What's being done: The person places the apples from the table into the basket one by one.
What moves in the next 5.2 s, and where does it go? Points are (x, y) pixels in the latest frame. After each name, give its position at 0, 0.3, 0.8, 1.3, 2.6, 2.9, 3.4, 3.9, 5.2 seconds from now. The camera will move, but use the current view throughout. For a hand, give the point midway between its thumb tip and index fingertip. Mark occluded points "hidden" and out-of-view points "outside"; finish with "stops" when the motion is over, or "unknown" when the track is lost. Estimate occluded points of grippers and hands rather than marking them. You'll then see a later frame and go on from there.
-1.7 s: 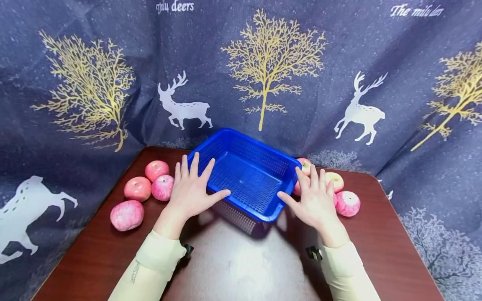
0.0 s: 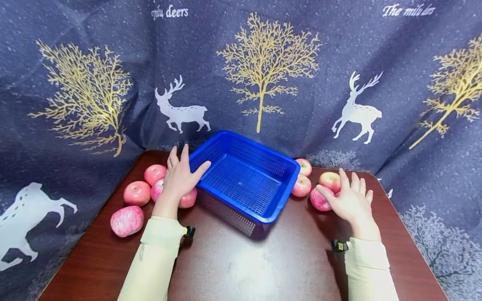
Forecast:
pink-red apple: (346, 202) (346, 202) (346, 202) (346, 202) (345, 201) (345, 201) (346, 201) (347, 198) (308, 181)
right hand: (331, 178) (338, 180) (343, 183) (346, 185) (343, 191) (343, 192) (345, 191) (348, 187) (309, 169)

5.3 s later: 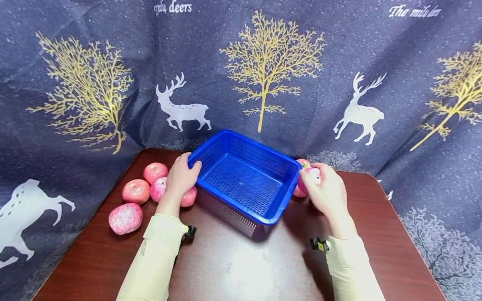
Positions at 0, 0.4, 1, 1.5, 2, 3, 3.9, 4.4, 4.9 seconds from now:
pink-red apple: (310, 181) (295, 172) (278, 160) (262, 154) (249, 148) (233, 153) (225, 153) stops
right hand: (307, 168) (290, 160) (270, 151) (254, 147) (241, 141) (227, 148) (217, 149) (216, 151) (216, 154)

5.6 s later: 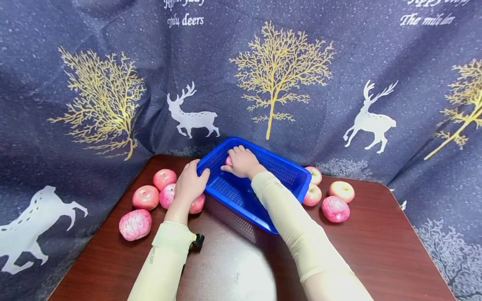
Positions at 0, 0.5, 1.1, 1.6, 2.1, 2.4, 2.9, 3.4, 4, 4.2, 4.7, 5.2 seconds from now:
right hand: (224, 161) (223, 159) (217, 144) (229, 130) (239, 132) (246, 135) (267, 144) (285, 157) (304, 167) (310, 168) (330, 166) (342, 166)

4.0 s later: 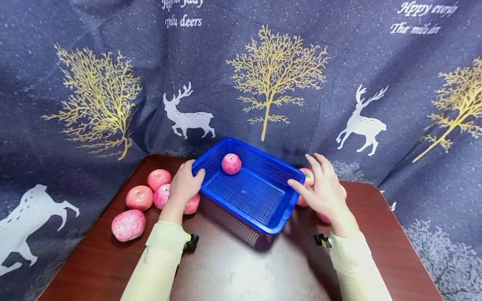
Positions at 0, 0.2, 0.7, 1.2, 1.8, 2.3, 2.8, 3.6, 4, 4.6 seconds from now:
right hand: (298, 168) (304, 169) (323, 167) (335, 167) (331, 177) (329, 190) (326, 194) (323, 199) (317, 205) (312, 213)

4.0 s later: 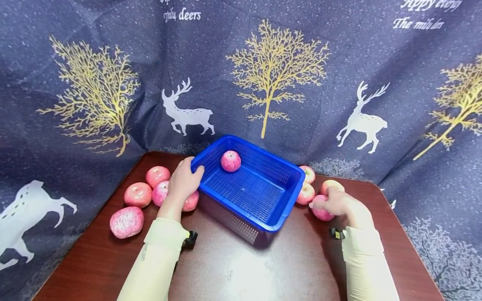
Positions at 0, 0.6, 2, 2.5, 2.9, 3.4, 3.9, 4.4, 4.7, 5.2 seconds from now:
pink-red streaked apple: (323, 208) (325, 209) (332, 202) (333, 195) (332, 190) (328, 180) (322, 173) (315, 171) (310, 170) (299, 160)
right hand: (317, 203) (312, 211) (323, 202) (327, 191) (326, 185) (323, 173) (316, 166) (309, 165) (305, 164) (292, 154)

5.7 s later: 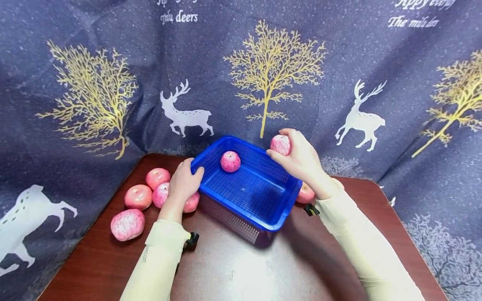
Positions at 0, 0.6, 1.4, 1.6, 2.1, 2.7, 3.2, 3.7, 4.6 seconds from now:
pink-red streaked apple: (281, 146) (262, 136) (239, 139) (235, 142) (227, 150) (221, 156) (218, 161) (215, 166) (215, 171)
right hand: (274, 142) (254, 132) (231, 135) (228, 138) (220, 147) (215, 154) (211, 159) (208, 166) (209, 172)

